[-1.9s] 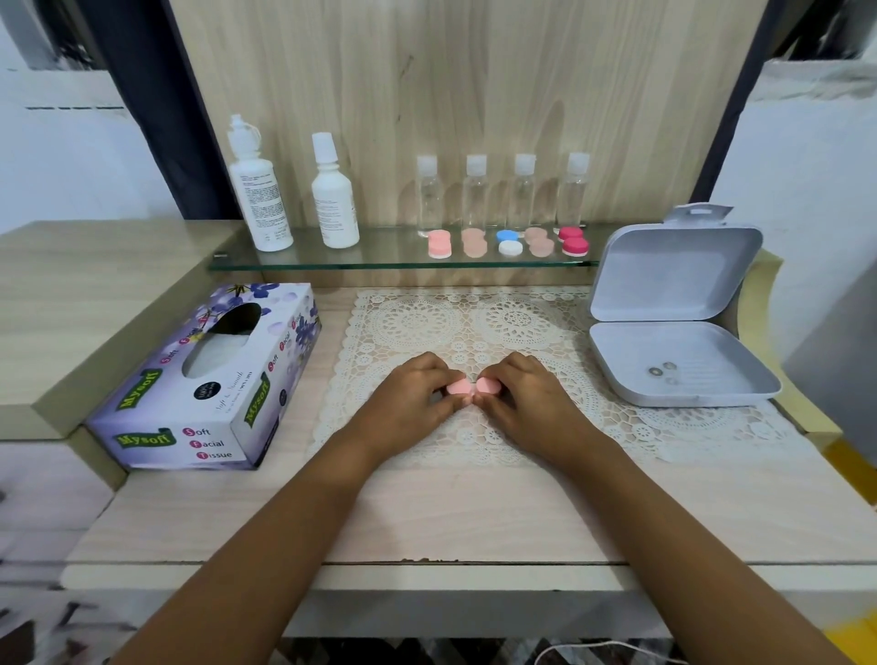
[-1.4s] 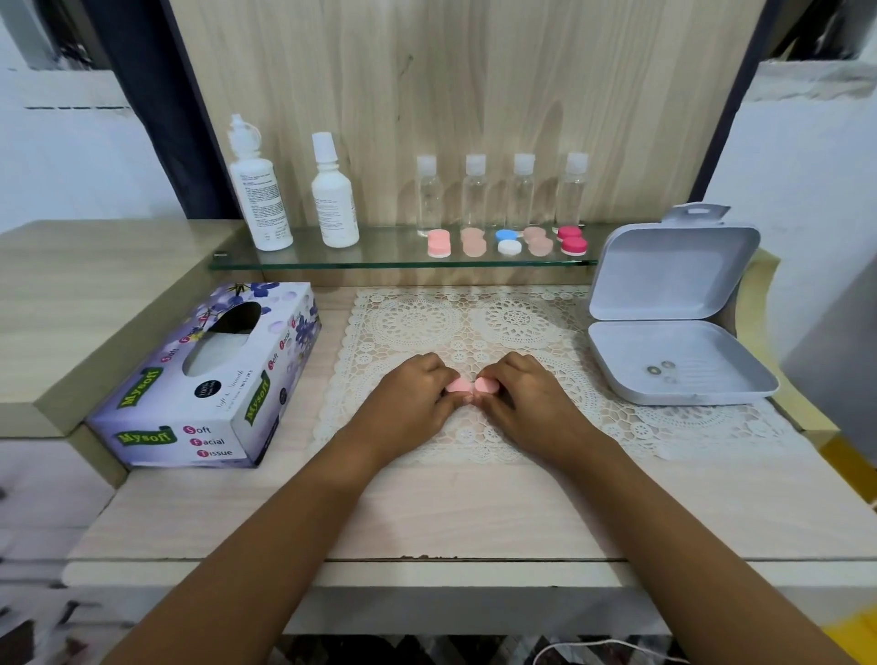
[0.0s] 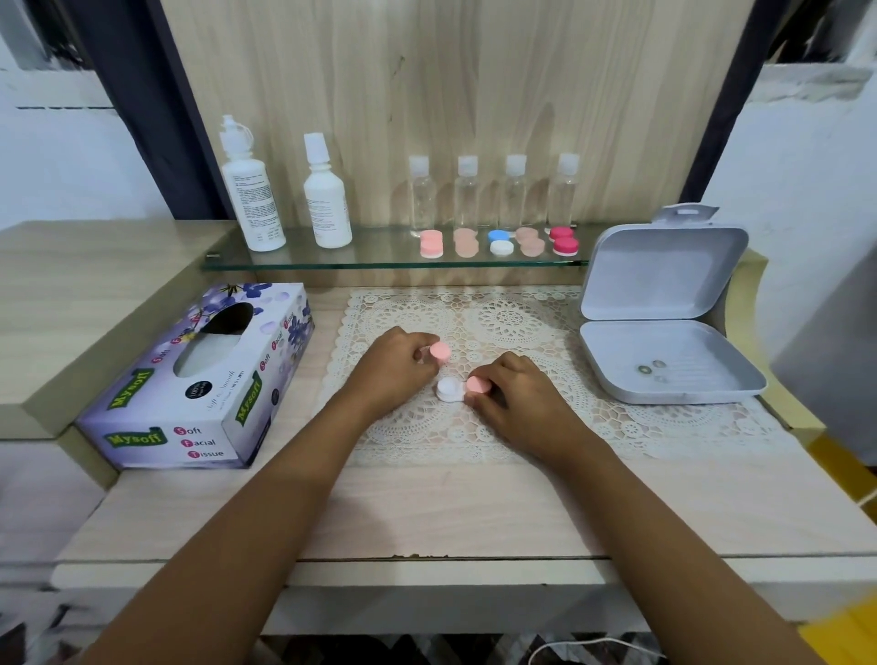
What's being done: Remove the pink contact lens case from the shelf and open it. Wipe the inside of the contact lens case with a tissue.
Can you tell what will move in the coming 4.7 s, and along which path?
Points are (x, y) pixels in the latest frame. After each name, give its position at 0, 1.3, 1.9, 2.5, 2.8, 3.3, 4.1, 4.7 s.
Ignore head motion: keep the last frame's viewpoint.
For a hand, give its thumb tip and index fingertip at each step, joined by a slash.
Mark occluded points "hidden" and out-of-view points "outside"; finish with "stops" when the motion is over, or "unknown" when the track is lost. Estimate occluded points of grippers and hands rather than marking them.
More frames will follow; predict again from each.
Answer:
white contact lens case base: (462, 391) (459, 391) (460, 390) (463, 388) (463, 388) (461, 387) (509, 336) (657, 332)
pink lens case cap: (477, 384) (474, 387) (477, 383) (484, 356) (474, 352) stops
left hand: (440, 352)/(441, 330) (458, 393)/(450, 379) (460, 392)/(452, 380) (459, 393)/(453, 380) (459, 394)/(453, 380) (460, 393)/(452, 375) (418, 371)/(405, 345) (420, 371)/(407, 346)
right hand: (464, 392)/(466, 378) (466, 394)/(459, 364) (459, 391)/(464, 350) (478, 359)/(485, 355) (473, 356)/(478, 350) (463, 394)/(468, 371) (513, 344)/(521, 324) (665, 343)/(645, 314)

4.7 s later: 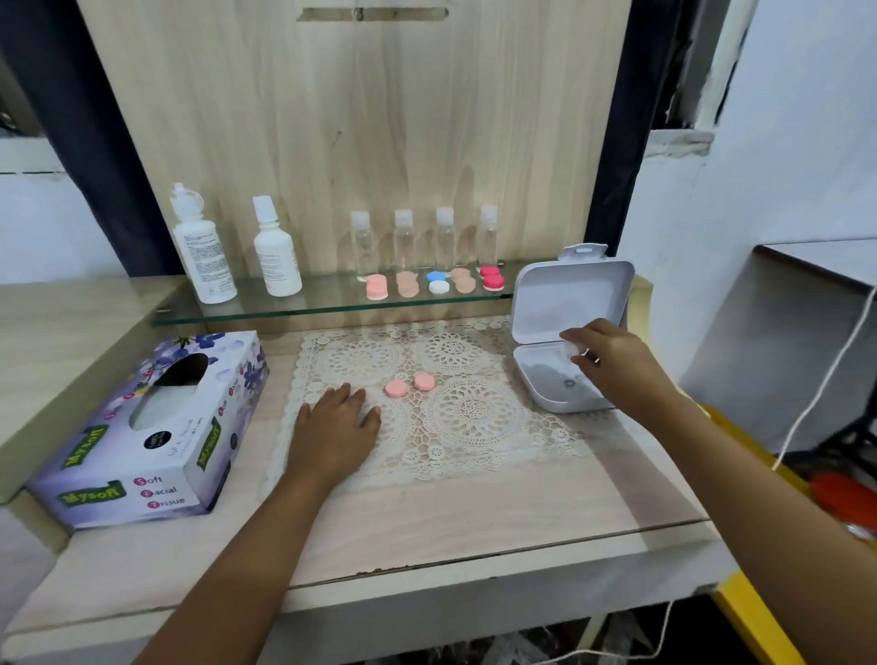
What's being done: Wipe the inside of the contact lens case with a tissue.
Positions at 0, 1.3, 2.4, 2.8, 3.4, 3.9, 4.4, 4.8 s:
white contact lens case base: (574, 350) (419, 406) (417, 414) stops
white tissue: (163, 406) (163, 406) (163, 406) (174, 400) (177, 400) (185, 382) (200, 363) (171, 362)
left hand: (374, 404)/(361, 382) (375, 402)/(362, 381) (167, 393)/(187, 397) (177, 392)/(184, 404) (181, 394)/(188, 405) (169, 374)/(181, 386) (205, 348)/(210, 360) (187, 317)/(196, 306)
right hand: (581, 359)/(563, 336) (420, 407)/(425, 388) (421, 419)/(426, 404) stops

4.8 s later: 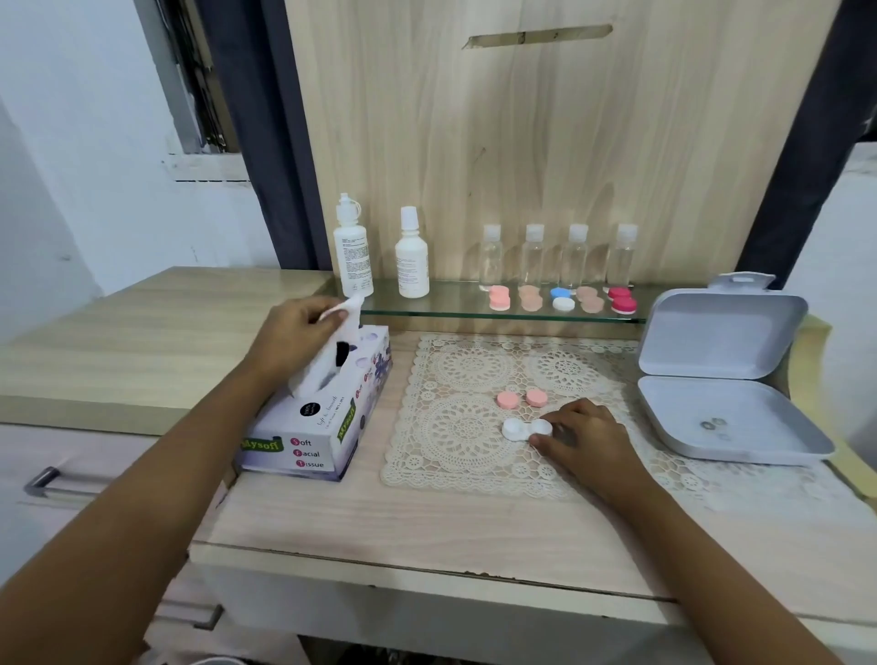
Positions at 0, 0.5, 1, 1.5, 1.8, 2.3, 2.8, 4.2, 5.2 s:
white tissue: (329, 346) (451, 378) (503, 417) (512, 417) (518, 419) (519, 425) (517, 425) stops
left hand: (341, 308)/(347, 300) (468, 345)/(485, 341) (504, 412)/(520, 400) (510, 421)/(517, 421) (510, 424)/(524, 417) (513, 429)/(522, 422) (515, 431)/(521, 428) (514, 421)/(518, 415) (512, 422)/(520, 417)

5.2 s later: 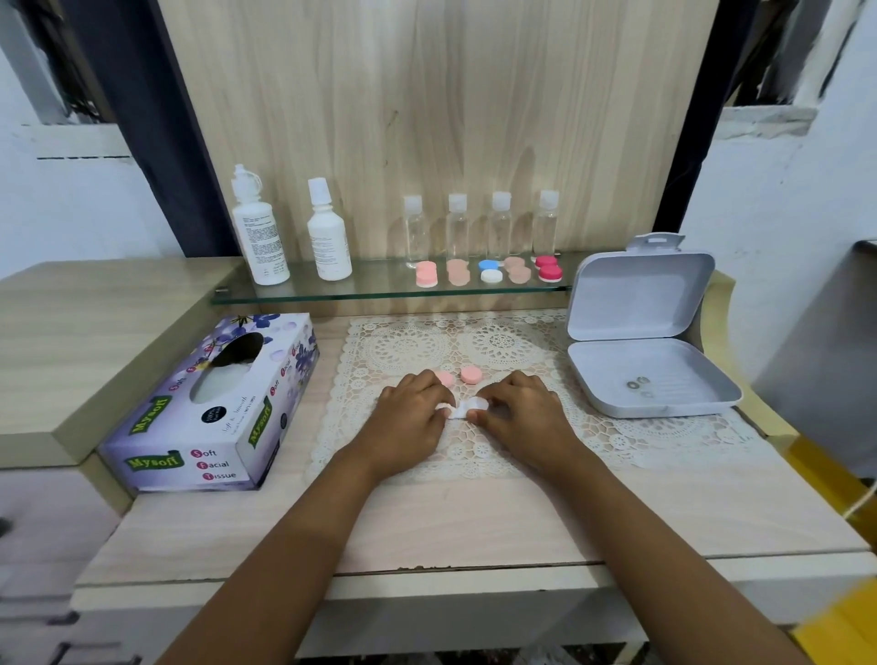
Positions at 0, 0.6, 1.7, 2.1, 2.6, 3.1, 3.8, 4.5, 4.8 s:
white tissue: (445, 407) (429, 394) (488, 399) (478, 402) (481, 405) (479, 403) (479, 402) (486, 397) (489, 395)
left hand: (446, 402)/(455, 396) (438, 374)/(432, 361) (459, 405)/(460, 393) stops
right hand: (468, 407)/(473, 390) (465, 393)/(474, 358) (486, 402)/(481, 396) (485, 414)/(472, 410) (476, 414)/(473, 410) (474, 400)/(470, 389) (474, 399)/(470, 387) (474, 397)/(473, 387) (485, 391)/(483, 386)

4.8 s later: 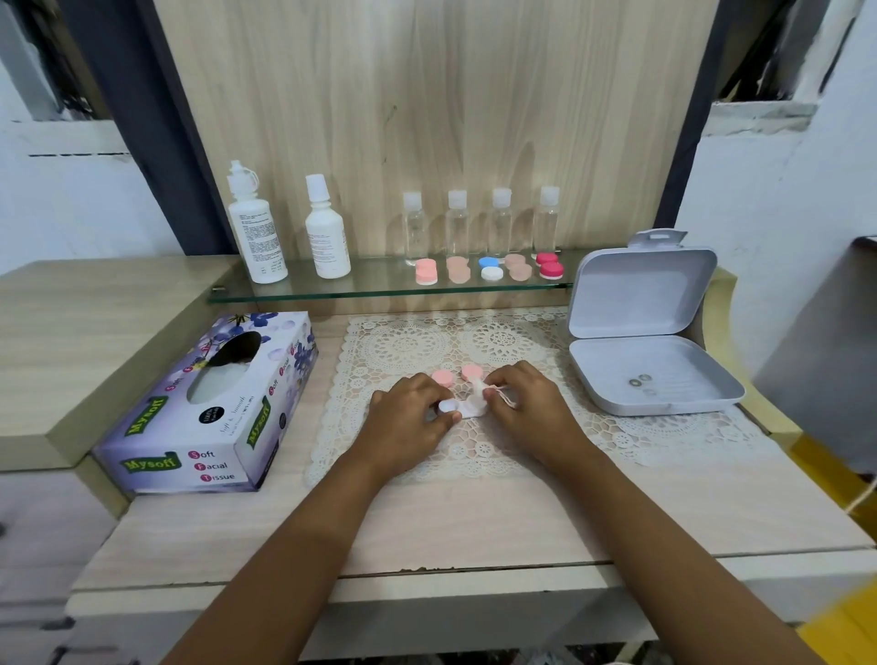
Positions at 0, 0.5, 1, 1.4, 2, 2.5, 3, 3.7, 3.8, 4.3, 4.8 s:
white contact lens case base: (462, 407) (460, 407) (461, 406) (468, 394) (468, 390) (466, 392) (465, 396) (460, 402) (459, 401) (461, 400) (464, 395)
white tissue: (491, 394) (485, 406) (488, 404) (504, 389) (509, 392) (503, 381) (488, 383) (456, 392) (446, 398) (458, 391) (482, 383)
left hand: (460, 404)/(457, 393) (460, 404)/(458, 393) (460, 404)/(457, 392) (454, 388)/(457, 382) (469, 411)/(468, 381) (467, 407)/(468, 374) (468, 412)/(470, 377) (471, 420)/(473, 407) (467, 420)/(476, 406) (468, 415)/(472, 380) (469, 412)/(469, 378)
right hand: (486, 389)/(484, 385) (475, 404)/(468, 400) (478, 401)/(474, 390) (497, 371)/(493, 374) (489, 374)/(495, 367) (495, 376)/(495, 370) (486, 383)/(485, 380) (468, 396)/(459, 394) (463, 404)/(451, 402) (477, 399)/(468, 394) (493, 387)/(488, 385)

